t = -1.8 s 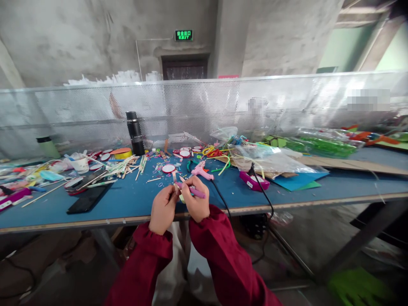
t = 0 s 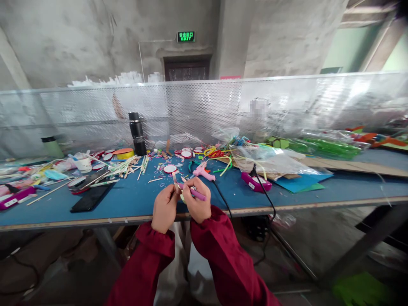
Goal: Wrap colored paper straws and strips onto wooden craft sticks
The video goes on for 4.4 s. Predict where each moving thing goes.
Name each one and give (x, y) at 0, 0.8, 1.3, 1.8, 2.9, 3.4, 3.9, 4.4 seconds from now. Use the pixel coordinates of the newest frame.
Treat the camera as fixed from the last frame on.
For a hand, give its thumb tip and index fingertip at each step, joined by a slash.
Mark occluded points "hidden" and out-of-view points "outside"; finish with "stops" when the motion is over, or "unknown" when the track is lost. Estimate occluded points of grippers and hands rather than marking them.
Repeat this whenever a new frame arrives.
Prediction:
left hand: (181, 189)/(180, 198) (180, 190)/(180, 198) (180, 190)/(181, 198) (180, 190)/(181, 197) (185, 187)/(185, 198) (184, 192)/(186, 200) (183, 193)/(184, 201) (185, 200)/(186, 199)

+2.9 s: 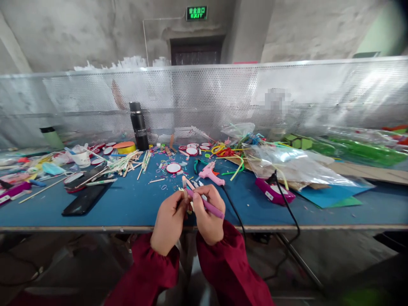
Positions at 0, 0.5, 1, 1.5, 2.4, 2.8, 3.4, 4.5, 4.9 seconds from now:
purple marker pen: (205, 203) (205, 213) (204, 209) (204, 208) (205, 210) stops
left hand: (190, 196)/(189, 209) (188, 203)/(190, 211) (187, 202)/(187, 211) (189, 210)/(190, 209) (190, 203)/(189, 211) stops
right hand: (196, 192)/(195, 198) (196, 201)/(195, 203) (195, 198)/(192, 201) (196, 199)/(193, 202) (198, 201)/(195, 203) (198, 204)/(196, 206) stops

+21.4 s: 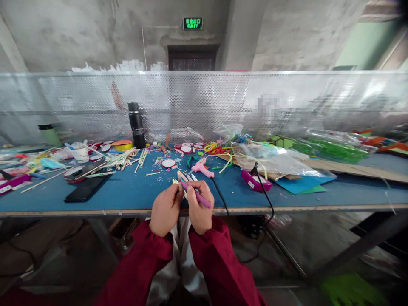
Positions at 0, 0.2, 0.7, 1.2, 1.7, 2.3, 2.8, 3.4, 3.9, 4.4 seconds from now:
purple marker pen: (196, 196) (197, 195) (196, 195) (193, 189) (187, 182) (192, 184) (193, 180) (196, 178) (195, 177) (191, 181)
wooden craft stick: (180, 183) (180, 183) (180, 183) (178, 180) (175, 175) (174, 178) (171, 181) (172, 179) stops
left hand: (183, 190)/(182, 198) (183, 190)/(182, 198) (182, 190)/(184, 196) (180, 185)/(179, 195) (178, 181)/(181, 189) (178, 182)/(182, 188) (176, 185)/(176, 197) (176, 181)/(177, 192) stops
right hand: (191, 186)/(187, 188) (190, 186)/(186, 187) (189, 185)/(185, 186) (185, 182)/(184, 182) (180, 179)/(178, 175) (187, 182)/(184, 176) (190, 175)/(188, 178) (193, 173)/(194, 180) (191, 173)/(189, 175) (187, 175)/(187, 181)

